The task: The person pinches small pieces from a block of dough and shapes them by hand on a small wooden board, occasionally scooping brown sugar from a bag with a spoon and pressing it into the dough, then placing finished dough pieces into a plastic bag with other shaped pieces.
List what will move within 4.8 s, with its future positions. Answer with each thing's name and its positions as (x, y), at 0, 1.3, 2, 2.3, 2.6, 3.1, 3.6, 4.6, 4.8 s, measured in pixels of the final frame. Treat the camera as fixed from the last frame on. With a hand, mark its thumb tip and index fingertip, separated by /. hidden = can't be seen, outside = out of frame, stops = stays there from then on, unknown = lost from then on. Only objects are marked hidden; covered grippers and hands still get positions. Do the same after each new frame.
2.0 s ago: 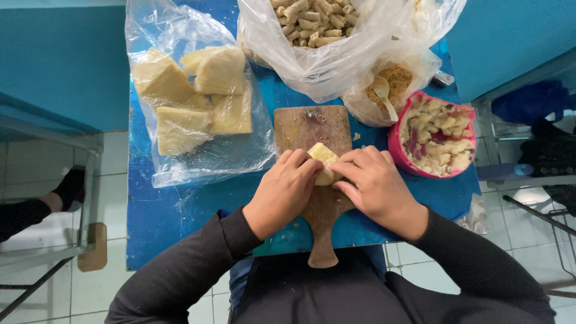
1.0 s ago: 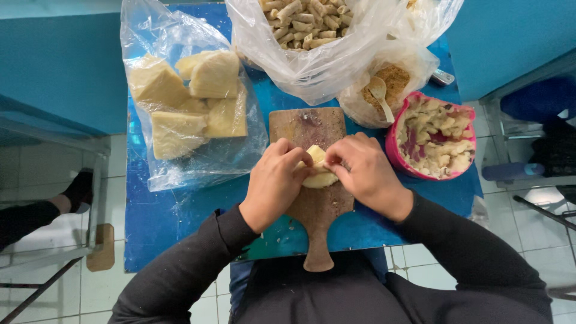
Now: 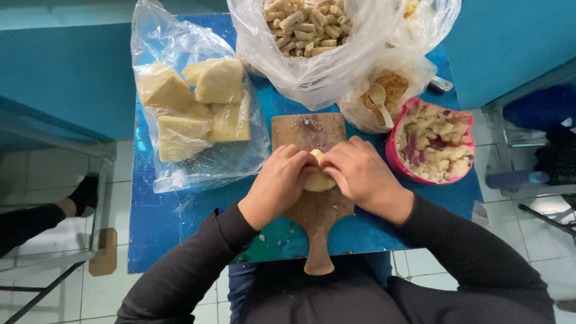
left hand: (313, 173)/(312, 168) (301, 166)/(310, 152) (302, 164)/(295, 162) (303, 172)/(292, 169) (303, 176)/(291, 172) (303, 176)/(297, 172) (304, 174)/(302, 167) stops
right hand: (328, 172)/(326, 167) (331, 165)/(316, 152) (351, 79)/(347, 60) (380, 85)/(380, 73) (374, 131)/(389, 119) (418, 124)/(410, 123) (423, 145)/(410, 142) (350, 175)/(315, 157) (350, 166)/(322, 152)

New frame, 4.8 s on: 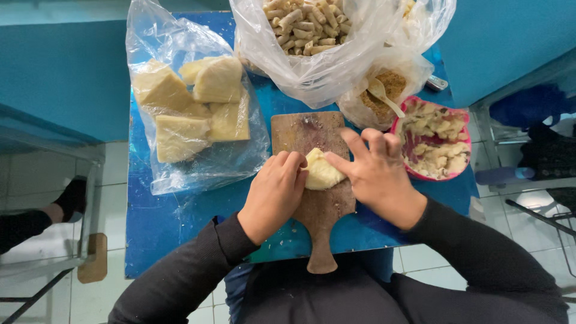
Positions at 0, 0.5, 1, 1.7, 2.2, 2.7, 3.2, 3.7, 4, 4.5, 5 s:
white plastic spoon: (383, 95) (383, 95) (383, 95) (392, 81) (393, 92) (375, 125) (342, 165) (392, 112) (393, 101) stops
left hand: (306, 173)/(302, 167) (306, 173)/(301, 165) (305, 173)/(301, 166) (305, 173)/(300, 165) (305, 173)/(300, 166) (306, 173)/(300, 164) (306, 173)/(300, 162) (310, 176)/(304, 162) (311, 174)/(309, 155) (313, 170)/(317, 148) (316, 176)/(320, 152)
right hand: (354, 166)/(325, 152) (345, 176)/(313, 157) (353, 176)/(326, 161) (400, 88)/(402, 79) (424, 84)/(418, 80) (414, 124)/(406, 119) (377, 171)/(369, 162) (427, 116)/(422, 114) (385, 131)/(389, 118) (344, 178)/(346, 168) (342, 166)/(342, 158)

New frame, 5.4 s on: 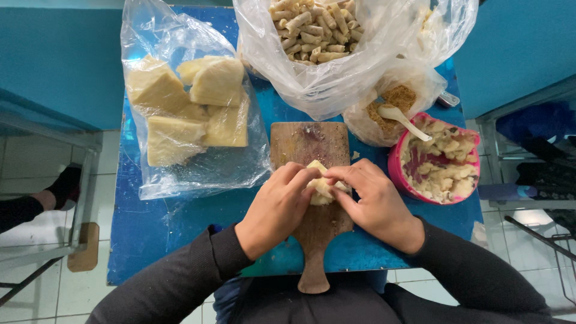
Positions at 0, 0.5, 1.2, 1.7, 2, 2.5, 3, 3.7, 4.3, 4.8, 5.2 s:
pale yellow dough wrapper: (322, 182) (324, 182) (318, 181) (317, 180) (317, 177) (314, 177) (314, 174) (313, 171) (314, 168) (309, 157) (316, 173)
left hand: (310, 193)/(318, 176) (310, 197)/(315, 188) (315, 197)/(314, 189) (311, 191)/(312, 187) (312, 187)/(308, 183) (308, 193)/(311, 187) (306, 183)/(308, 181) (302, 180)/(308, 175) (302, 177)/(308, 168) (299, 178)/(298, 144) (302, 179)/(305, 167)
right hand: (332, 191)/(329, 173) (353, 190)/(346, 183) (332, 193)/(325, 183) (326, 190)/(328, 186) (321, 183)/(331, 181) (326, 194)/(321, 183) (322, 183)/(325, 182) (322, 177)/(321, 175) (321, 174)/(315, 163) (321, 161)/(311, 141) (341, 179)/(338, 150)

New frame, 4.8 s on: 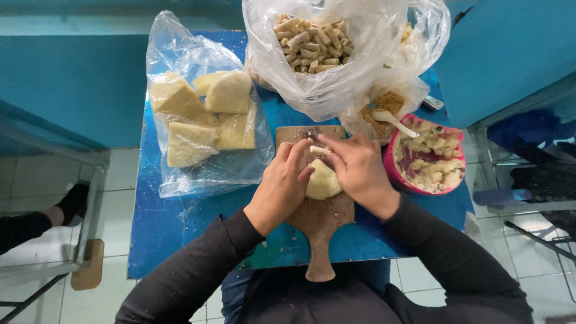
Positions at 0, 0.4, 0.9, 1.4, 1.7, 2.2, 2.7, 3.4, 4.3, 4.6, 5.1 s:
pale yellow dough wrapper: (319, 151) (327, 163) hidden hidden hidden hidden hidden hidden hidden hidden hidden
left hand: (310, 171)/(309, 139) (314, 168)/(317, 158) (321, 86)/(328, 39) (312, 179)/(307, 166) (305, 183)/(295, 172) (307, 185)/(296, 175) (311, 183)/(308, 169) (304, 184)/(300, 178) (298, 184)/(294, 177) stops
right hand: (330, 156)/(320, 138) (349, 167)/(345, 142) (437, 169)/(414, 155) (426, 157)/(409, 151) (434, 153)/(410, 143) (444, 159)/(417, 153) (442, 169)/(425, 163) (355, 186)/(319, 166) (349, 190)/(315, 172) (349, 191)/(318, 169) (359, 186)/(336, 170)

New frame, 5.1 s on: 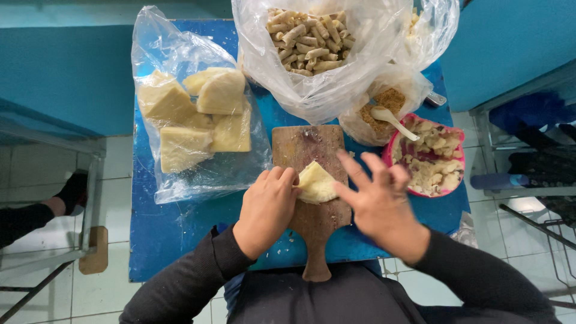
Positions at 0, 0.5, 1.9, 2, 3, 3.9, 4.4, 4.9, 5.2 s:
white plastic spoon: (392, 121) (392, 109) (349, 174) (347, 177) (377, 114) stops
left hand: (298, 191)/(294, 186) (300, 191)/(297, 188) (300, 190)/(297, 185) (300, 190)/(298, 185) (310, 188)/(314, 171) (310, 191)/(317, 175) (309, 195)/(312, 191) stops
right hand: (358, 193)/(336, 177) (401, 118)/(401, 115) (367, 167)/(357, 164) (362, 175)/(354, 170) (381, 148)/(375, 127) (332, 186)/(330, 174) (328, 193)/(328, 175) (334, 205)/(322, 188) (327, 190)/(325, 185)

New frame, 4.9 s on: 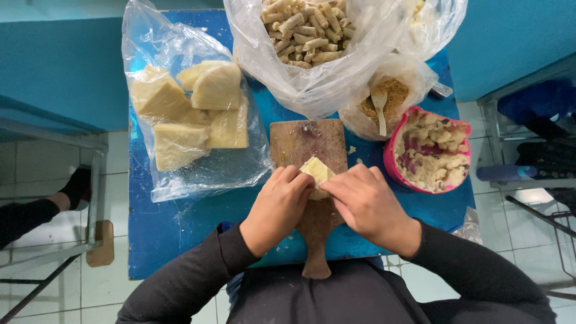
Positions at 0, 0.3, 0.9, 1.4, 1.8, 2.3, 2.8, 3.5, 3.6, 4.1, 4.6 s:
pale yellow dough wrapper: (317, 176) (316, 175) (317, 171) (316, 167) (316, 166) (315, 165) (316, 162) (321, 156) (323, 162) hidden hidden
left hand: (308, 192)/(311, 187) (309, 194)/(310, 184) (313, 181)/(307, 177) (306, 186)/(313, 179) (308, 177)/(310, 170) (302, 178)/(311, 170) (303, 178)/(312, 164) (303, 176)/(302, 157) (304, 175)/(298, 163) (304, 186)/(293, 183) (304, 186)/(296, 184)
right hand: (334, 202)/(322, 185) (327, 186)/(325, 181) (323, 180)/(329, 177) (327, 185)/(323, 177) (326, 173)/(324, 169) (324, 171)/(323, 170) (324, 169)/(321, 163) (331, 157)/(328, 142) (333, 161)/(330, 152) (407, 121)/(400, 102) (430, 152)/(411, 139)

